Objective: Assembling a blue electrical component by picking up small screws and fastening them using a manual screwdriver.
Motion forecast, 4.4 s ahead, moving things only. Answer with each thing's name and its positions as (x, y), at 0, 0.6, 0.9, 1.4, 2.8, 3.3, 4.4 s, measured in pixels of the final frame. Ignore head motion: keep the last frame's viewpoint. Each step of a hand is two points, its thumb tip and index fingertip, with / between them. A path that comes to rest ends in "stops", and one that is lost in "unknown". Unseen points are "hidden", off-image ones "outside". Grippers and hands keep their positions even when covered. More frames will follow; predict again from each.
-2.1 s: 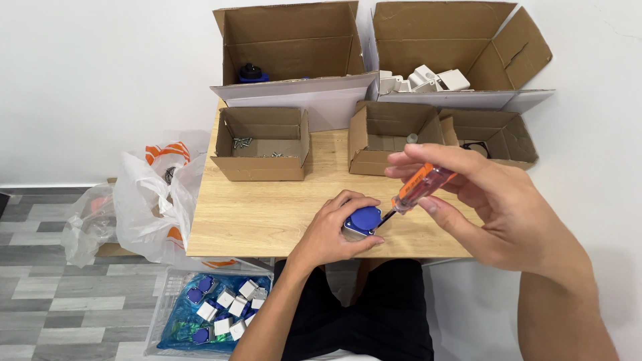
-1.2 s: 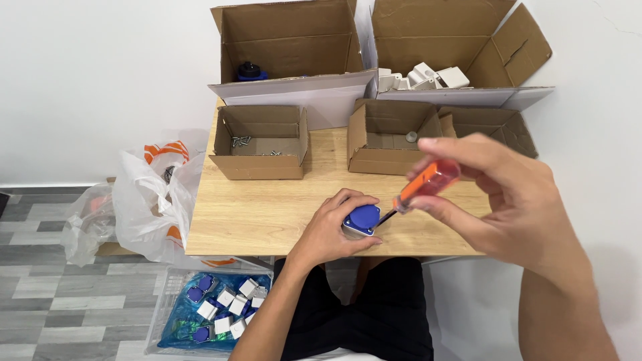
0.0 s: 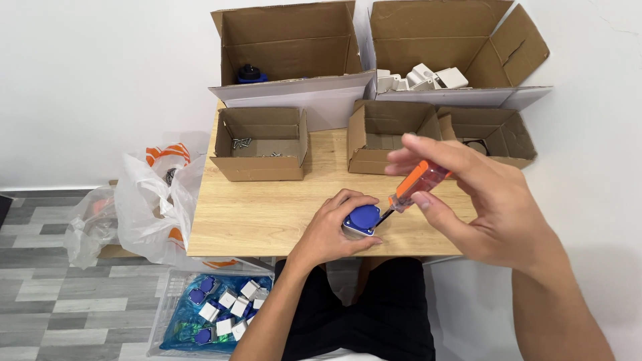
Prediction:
orange-handled screwdriver: (410, 190) (417, 188) (416, 195) (417, 191) (413, 190) (408, 197) (458, 189)
assembled blue socket with white base: (362, 221) (361, 221) (360, 222) (361, 221) (360, 221) (364, 222) (348, 224)
left hand: (382, 244)/(378, 203) (383, 244)/(377, 203) (382, 244)/(378, 203) (382, 244)/(378, 203) (382, 244)/(376, 202) (387, 244)/(369, 202) (356, 252)/(340, 213)
right hand: (417, 193)/(408, 142) (408, 194)/(410, 140) (424, 210)/(401, 159) (396, 197)/(409, 143) (404, 198)/(402, 153) (386, 192)/(409, 170) (487, 191)/(513, 178)

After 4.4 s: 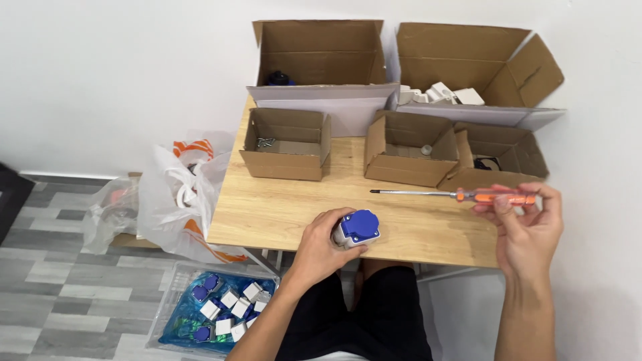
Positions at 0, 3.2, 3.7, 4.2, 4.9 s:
orange-handled screwdriver: (469, 197) hidden (406, 213) (407, 203) (391, 199)
assembled blue socket with white base: (357, 229) (190, 304) stops
left hand: (367, 250)/(353, 212) (286, 276)/(284, 271) (366, 255)/(373, 236) (364, 78)/(342, 54) (355, 101)/(344, 99)

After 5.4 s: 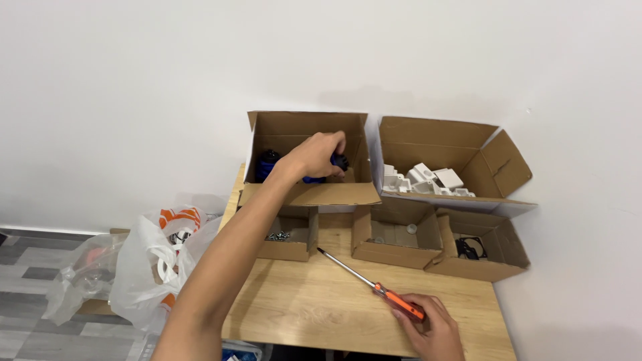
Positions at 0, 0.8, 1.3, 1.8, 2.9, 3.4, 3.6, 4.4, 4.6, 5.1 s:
blue socket with black core: (338, 162) (379, 272) (365, 300) (347, 306) (348, 296) (346, 288) stops
black square gasket: hidden hidden hidden hidden (484, 224) (391, 292) (356, 305) (349, 291) (349, 292) (346, 285)
left hand: (343, 177)/(338, 156) (381, 294)/(384, 262) (372, 319)/(369, 293) (354, 320)/(350, 297) (355, 314)/(351, 291) (354, 309)/(344, 273) (344, 304)/(338, 277) (345, 295)/(343, 293) (340, 296)/(339, 285) (337, 289)/(341, 285)
right hand: (396, 312)/(402, 300) (393, 310)/(397, 301) (417, 300)/(420, 292) (460, 242)/(457, 228) (504, 226)/(495, 218) (414, 292)/(406, 287) (378, 300)/(371, 294) (364, 301)/(359, 295) (365, 299)/(361, 291) (361, 296)/(356, 290)

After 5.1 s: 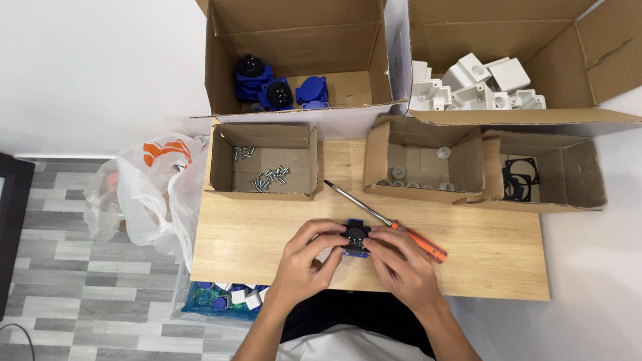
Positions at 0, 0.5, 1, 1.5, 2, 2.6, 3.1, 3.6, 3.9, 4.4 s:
blue socket with black core: (355, 238) (356, 236) (361, 237) (360, 240) (360, 244) (358, 240) (358, 242) (365, 251) stops
black square gasket: (355, 239) (356, 237) (361, 239) (360, 242) (360, 246) (358, 242) (358, 244) (365, 253) stops
left hand: (344, 245)/(348, 241) (347, 246)/(350, 242) (359, 256)/(356, 249) (351, 258)/(352, 255) (347, 259)/(351, 262) (358, 268)/(349, 228) (351, 257)/(352, 232) (357, 267)/(361, 245) (354, 249)/(358, 245) (358, 260)/(354, 239)
right hand: (373, 248)/(366, 243) (369, 249)/(367, 242) (365, 260)/(368, 256) (372, 258)/(369, 257) (373, 262)/(369, 261) (376, 256)/(371, 242) (374, 242)/(369, 233) (378, 245)/(375, 242) (377, 246)/(376, 242) (375, 250)/(377, 247)

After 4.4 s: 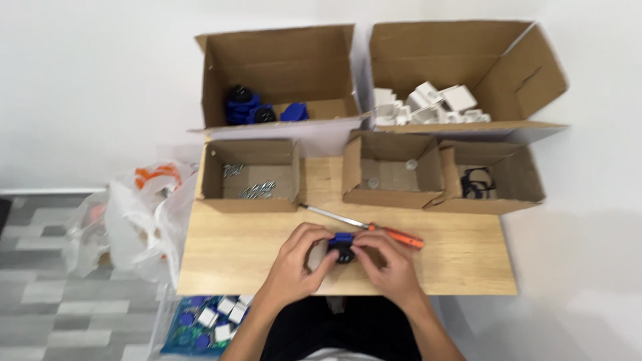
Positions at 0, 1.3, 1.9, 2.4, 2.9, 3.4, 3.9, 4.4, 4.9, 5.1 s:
blue socket with black core: (342, 248) (327, 247) (317, 246) (287, 235) (298, 238) (335, 262) (340, 261) stops
black square gasket: (342, 250) (326, 248) (319, 246) (290, 235) hidden hidden hidden hidden hidden hidden
white plastic housing: (391, 113) (392, 112) (412, 114) (344, 254) (339, 255) (352, 255) (352, 263) (346, 269) stops
left hand: (337, 256)/(333, 237) (339, 261)/(332, 223) (338, 254)/(315, 221) (302, 245)/(288, 213) (306, 254)/(292, 219) (347, 279)/(339, 242) (352, 278)/(351, 248) stops
right hand: (353, 249)/(355, 245) (400, 108)/(404, 105) (432, 103)/(432, 95) (355, 249)/(353, 239) (349, 247)/(350, 247) (368, 238)/(354, 243) (366, 240)/(355, 246) (365, 240)/(354, 246) (363, 243)/(356, 241) (371, 235)/(366, 231)

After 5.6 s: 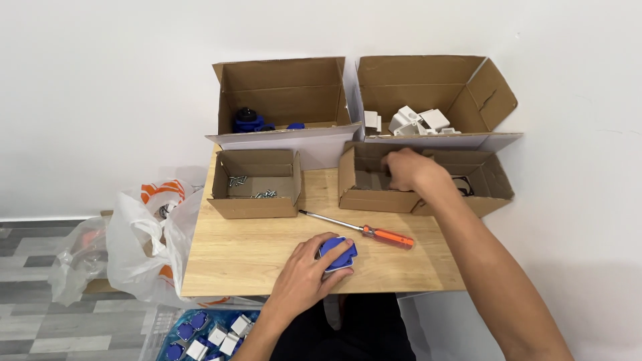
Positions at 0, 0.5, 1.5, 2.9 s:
blue socket with black core: (338, 253) (337, 253) (324, 253) (324, 272)
small translucent white cap: hidden hidden (354, 250) (347, 266)
left hand: (351, 272)/(350, 241) (348, 270)/(349, 241) (338, 267)/(336, 244) (341, 285)/(334, 267)
right hand: (393, 186)/(386, 173) (390, 183)/(384, 178) (356, 262)/(352, 246) (354, 273)/(354, 269)

